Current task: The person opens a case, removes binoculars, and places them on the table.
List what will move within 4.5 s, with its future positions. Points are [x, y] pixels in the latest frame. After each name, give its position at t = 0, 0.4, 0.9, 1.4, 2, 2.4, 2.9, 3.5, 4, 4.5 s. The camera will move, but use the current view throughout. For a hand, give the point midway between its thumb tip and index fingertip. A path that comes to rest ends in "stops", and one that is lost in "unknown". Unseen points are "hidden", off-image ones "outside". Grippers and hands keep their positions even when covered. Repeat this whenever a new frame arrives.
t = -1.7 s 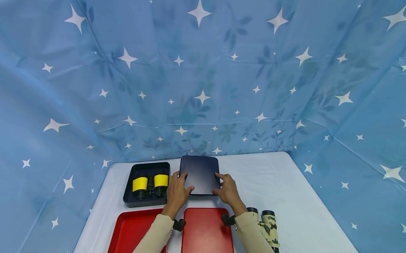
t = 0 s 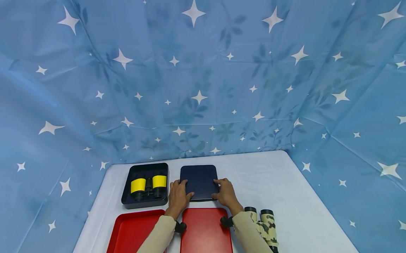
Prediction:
left hand: [193, 187] [193, 184] [187, 179] [176, 178] [157, 180] [148, 181] [144, 183] stops
right hand: [216, 188] [215, 185] [203, 177] [186, 173] [170, 175] [163, 177] [159, 178] [157, 182] stops

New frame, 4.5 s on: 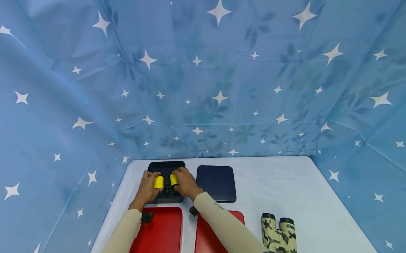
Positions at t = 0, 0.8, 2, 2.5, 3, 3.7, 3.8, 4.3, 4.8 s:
yellow and black binoculars: [167, 183] [166, 183] [166, 177] [176, 177] [186, 177] [203, 176] [206, 175] [217, 176] [229, 177]
left hand: [164, 181] [163, 181] [160, 174] [170, 174] [180, 174] [198, 173] [200, 172] [212, 172] [223, 174]
right hand: [175, 180] [176, 179] [177, 172] [188, 172] [199, 172] [217, 172] [219, 172] [232, 172] [243, 174]

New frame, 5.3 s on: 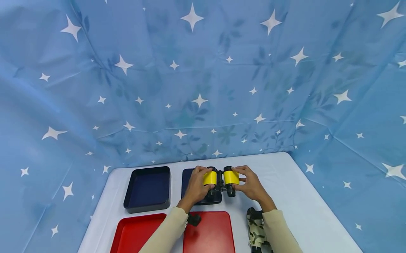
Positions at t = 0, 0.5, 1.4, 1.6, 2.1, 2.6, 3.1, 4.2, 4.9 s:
yellow and black binoculars: [221, 181] [228, 182] [236, 181] [236, 182] [239, 182] stops
left hand: [216, 177] [224, 178] [232, 178] [233, 178] [235, 177] [238, 178] [237, 180] [233, 182] [228, 184]
right hand: [235, 177] [243, 178] [251, 179] [252, 180] [254, 179] [257, 181] [256, 182] [253, 181] [245, 184]

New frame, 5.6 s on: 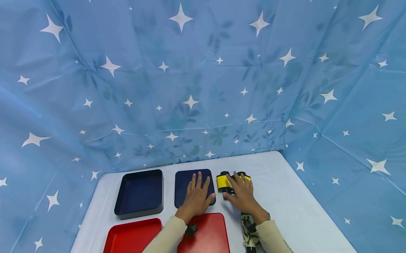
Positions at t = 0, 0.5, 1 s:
left hand: [215, 186] [209, 186] [205, 188]
right hand: [229, 185] [222, 189] [213, 190]

